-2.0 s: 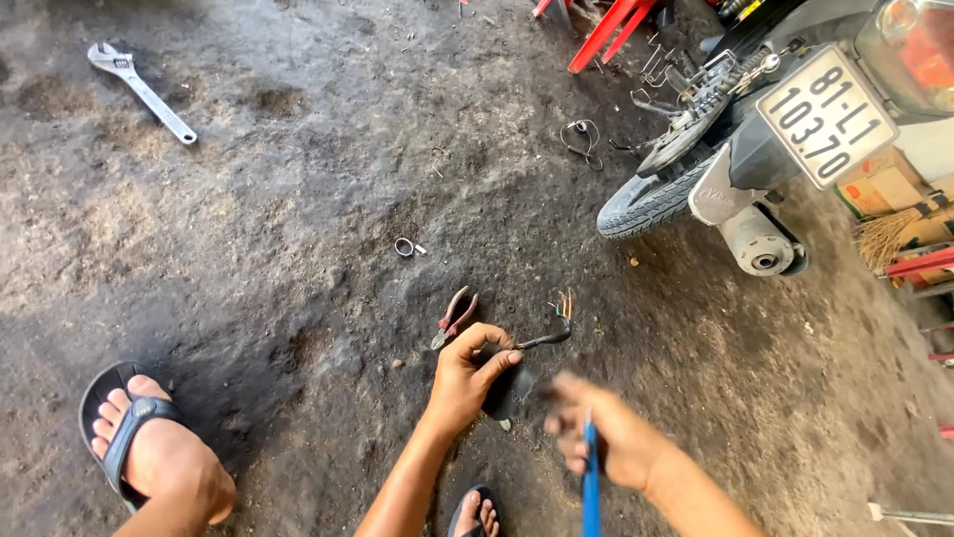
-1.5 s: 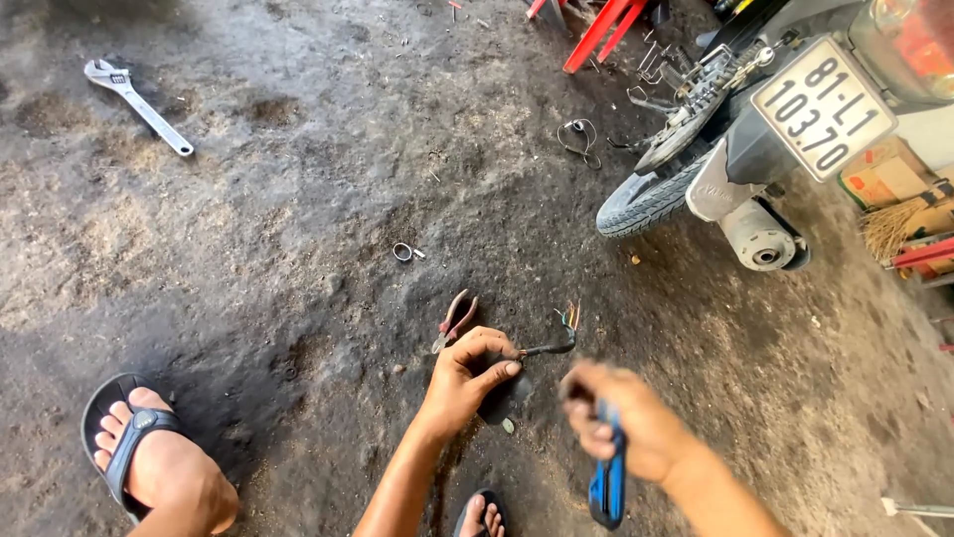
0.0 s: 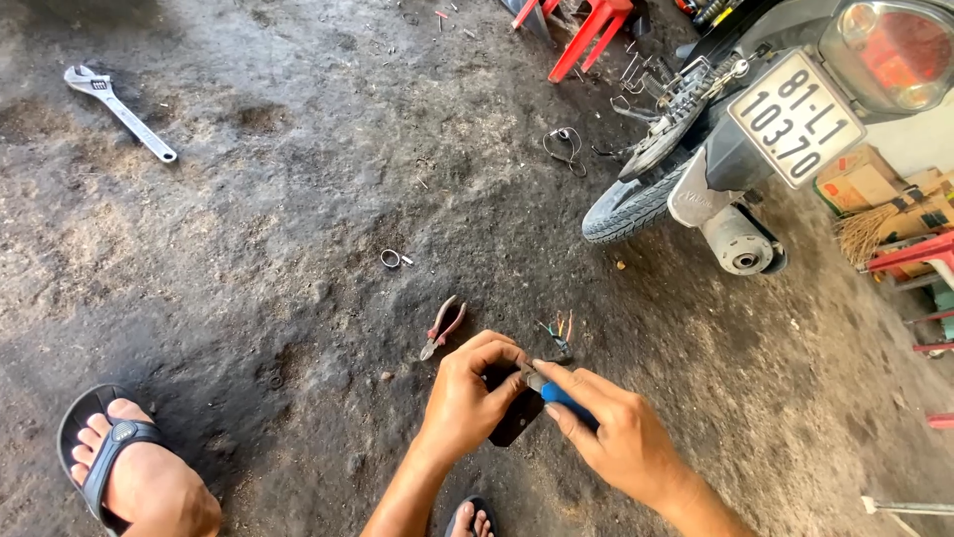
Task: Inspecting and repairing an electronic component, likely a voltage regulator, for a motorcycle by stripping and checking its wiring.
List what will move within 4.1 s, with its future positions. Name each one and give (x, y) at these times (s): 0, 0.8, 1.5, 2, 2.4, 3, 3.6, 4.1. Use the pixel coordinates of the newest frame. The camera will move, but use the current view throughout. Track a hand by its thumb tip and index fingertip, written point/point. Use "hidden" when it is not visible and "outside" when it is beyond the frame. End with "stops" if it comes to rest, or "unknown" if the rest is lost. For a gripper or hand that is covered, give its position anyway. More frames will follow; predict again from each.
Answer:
blue utility knife: (563, 401) (564, 396) (569, 402) (566, 397) (566, 409) (564, 393) (586, 409) (582, 413)
left hand: (521, 377)/(519, 363) (528, 377)/(524, 365) (528, 377)/(523, 368) (529, 377)/(525, 364) (530, 374)/(526, 357) (529, 372)/(524, 359) (543, 391)/(535, 383) (535, 398)/(532, 387)
right hand: (550, 406)/(540, 357) (552, 405)/(547, 363) (559, 414)/(547, 368) (551, 407)/(545, 365) (547, 398)/(542, 363) (550, 398)/(550, 359) (575, 417)/(564, 363) (567, 427)/(554, 377)

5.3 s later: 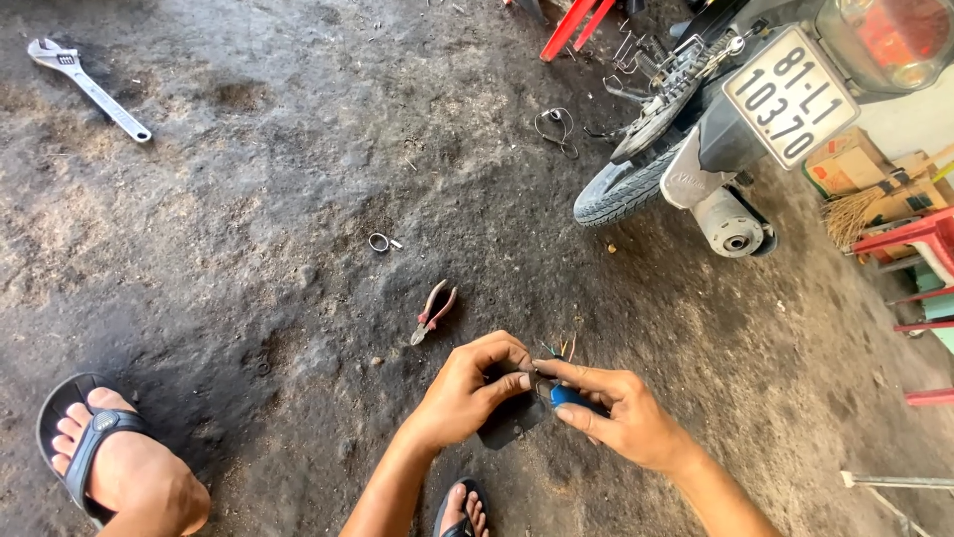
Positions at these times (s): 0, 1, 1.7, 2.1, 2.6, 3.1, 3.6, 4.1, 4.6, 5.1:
gray finned voltage regulator with wires: (507, 413) (510, 415) (508, 406) (510, 406) (500, 399) (508, 404) (524, 402) (519, 388) stops
blue utility knife: (572, 400) (567, 396) (580, 397) (572, 397) (600, 412) (602, 413) (572, 410) (565, 422) (554, 423) (550, 428)
left hand: (529, 382)/(523, 374) (525, 384)/(520, 373) (528, 375)/(518, 368) (524, 376)/(520, 365) (525, 368)/(514, 360) (533, 375)/(523, 367) (541, 375)/(540, 362) (542, 364)/(532, 346) (536, 361)/(531, 345) (532, 361)/(526, 350)
right hand: (560, 413)/(543, 368) (556, 408)/(543, 367) (559, 408)/(563, 368) (552, 413)/(565, 378) (595, 376)/(581, 368) (596, 376)/(587, 374) (579, 381)/(567, 361) (567, 388)/(553, 345) (559, 389)/(553, 347) (553, 395)/(545, 348)

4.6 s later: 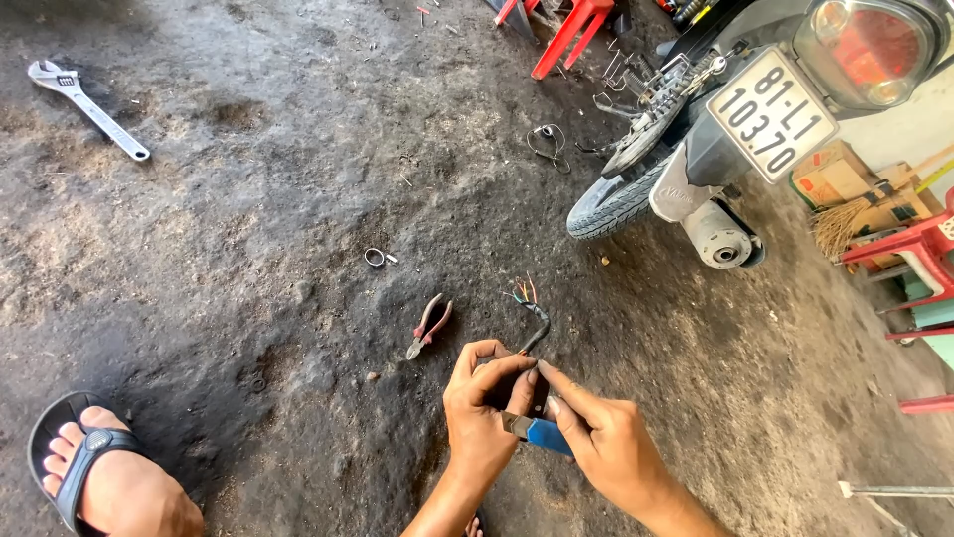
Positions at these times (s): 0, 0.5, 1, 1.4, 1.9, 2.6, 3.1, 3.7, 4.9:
gray finned voltage regulator with wires: (511, 400) (512, 401) (511, 397) (510, 401) (511, 402) (510, 401) (508, 398) (516, 405) (512, 438)
blue utility knife: (550, 437) (546, 443) (558, 436) (551, 438) (548, 439) (547, 438) (559, 431) (583, 382) (582, 424)
left hand: (532, 375)/(526, 358) (528, 375)/(522, 364) (524, 371)/(518, 359) (530, 374)/(526, 362) (528, 375)/(523, 364) (526, 377)/(521, 366) (529, 376)/(520, 363) (519, 378)/(513, 361) (534, 413)/(537, 403)
right hand: (555, 403)/(549, 360) (549, 409)/(541, 362) (557, 405)/(545, 357) (555, 406)/(547, 360) (554, 407)/(544, 362) (554, 408)/(544, 357) (559, 400)/(550, 364) (581, 384)/(571, 372) (584, 441)/(565, 395)

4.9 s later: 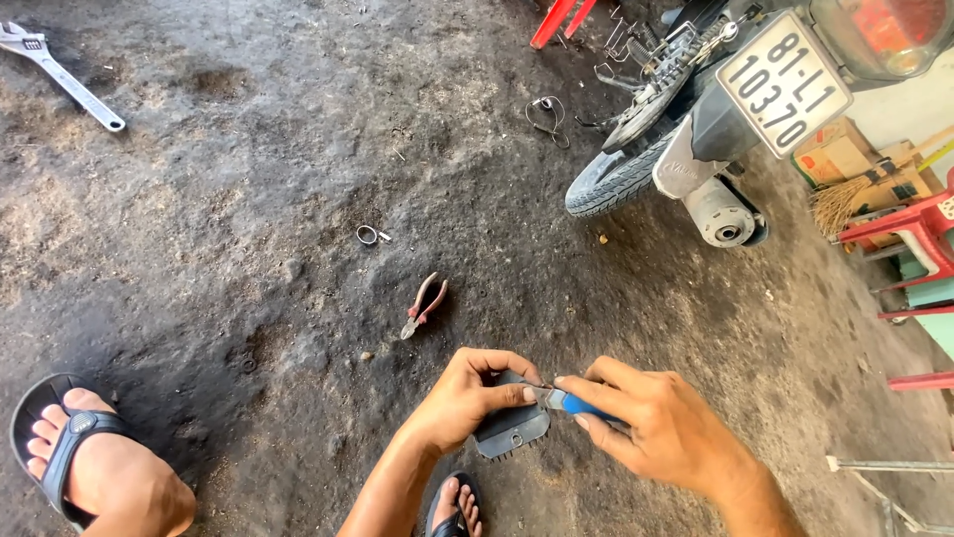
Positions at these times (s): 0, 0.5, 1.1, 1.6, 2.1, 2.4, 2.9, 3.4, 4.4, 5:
gray finned voltage regulator with wires: (510, 419) (506, 418) (508, 420) (501, 414) (514, 425) (504, 427) (493, 439) (491, 441) (493, 433) (499, 357)
blue utility knife: (581, 406) (586, 404) (580, 401) (568, 395) (601, 387) (591, 410) (582, 420) (581, 421) (582, 400) (565, 401)
left hand: (532, 395)/(535, 385) (532, 397)/(534, 387) (527, 398)/(529, 385) (518, 385)/(521, 376) (540, 404)/(536, 397) (533, 405)/(533, 397) (526, 419)/(529, 414) (520, 422)/(528, 413) (524, 423)/(525, 414) (511, 363)/(504, 350)
right hand: (583, 423)/(565, 377) (575, 417)/(560, 377) (568, 414)/(560, 376) (551, 400)/(550, 368) (588, 391)/(581, 358) (579, 423)/(562, 366) (573, 438)/(547, 392) (572, 443)/(542, 396) (566, 416)/(549, 379) (529, 382)/(530, 382)

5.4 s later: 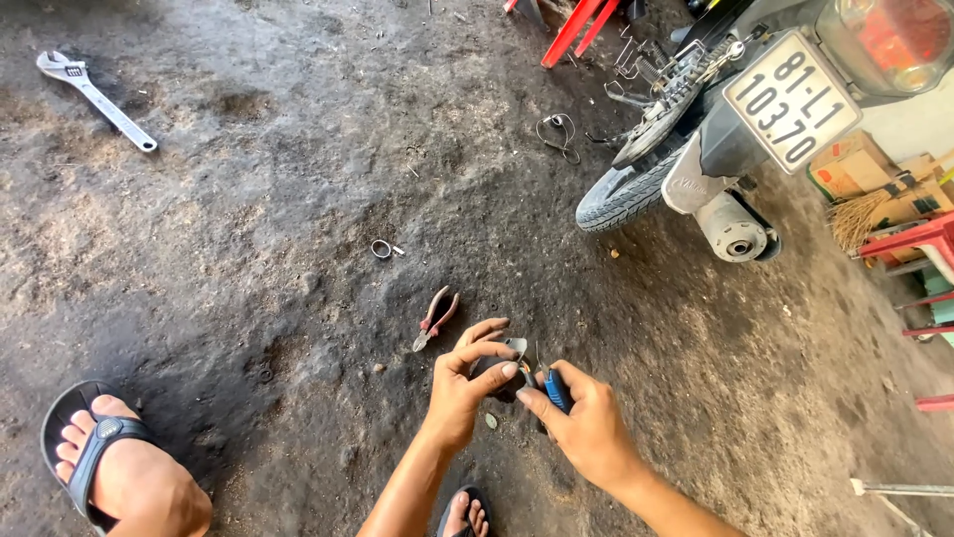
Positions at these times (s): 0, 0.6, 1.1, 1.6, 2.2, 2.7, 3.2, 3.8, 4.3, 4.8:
gray finned voltage regulator with wires: (502, 367) (506, 366) (506, 374) (509, 398) stops
blue utility knife: (556, 392) (550, 392) (566, 384) (564, 413) (565, 415) (562, 413) (561, 411) (555, 407) (556, 406) (584, 410)
left hand: (512, 369)/(512, 356) (509, 363)/(513, 359) (506, 373)/(508, 375) (519, 411)/(522, 406) (522, 414)/(525, 408) (521, 410)/(522, 402) (524, 406)/(524, 400) (523, 399)/(521, 396) (523, 398)/(523, 395) (525, 406)/(526, 403)
right hand: (522, 394)/(542, 403) (516, 390)/(531, 397) (548, 388)/(551, 384) (558, 422)/(537, 381) (558, 429)/(535, 385) (550, 426)/(538, 384) (547, 422)/(539, 386) (540, 414)/(537, 383) (544, 415)/(537, 381) (568, 411)/(551, 374)

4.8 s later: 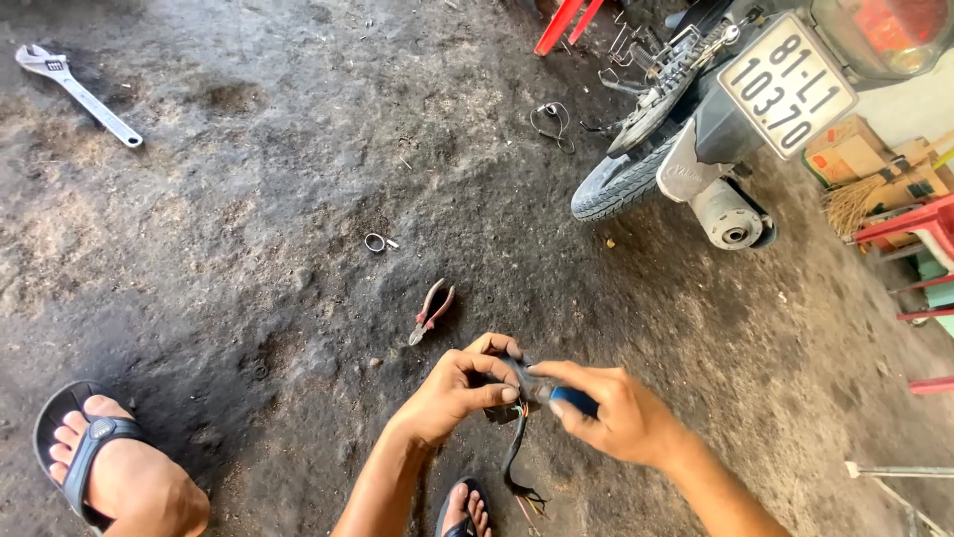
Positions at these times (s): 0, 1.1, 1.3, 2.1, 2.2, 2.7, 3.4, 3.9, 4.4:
gray finned voltage regulator with wires: (501, 386) (495, 372) (494, 371) (488, 362) (488, 362) (500, 378) (512, 375) (521, 353) (517, 341)
blue utility knife: (572, 400) (559, 399) (558, 398) (552, 394) (551, 394) (559, 384) (564, 381) (564, 371) (562, 370)
left hand: (513, 398)/(515, 394) (511, 391)/(509, 389) (513, 389)/(512, 383) (507, 381)/(508, 375) (509, 380)/(509, 374) (521, 400)/(517, 394) (510, 392)/(509, 386) (510, 375)/(512, 367) (513, 360)/(514, 357)
right hand: (556, 401)/(538, 365) (543, 404)/(526, 366) (541, 399)/(523, 365) (529, 395)/(521, 359) (529, 394)/(521, 360) (537, 387)/(532, 359) (522, 407)/(522, 361) (518, 386)/(546, 357) (545, 375)/(546, 339)

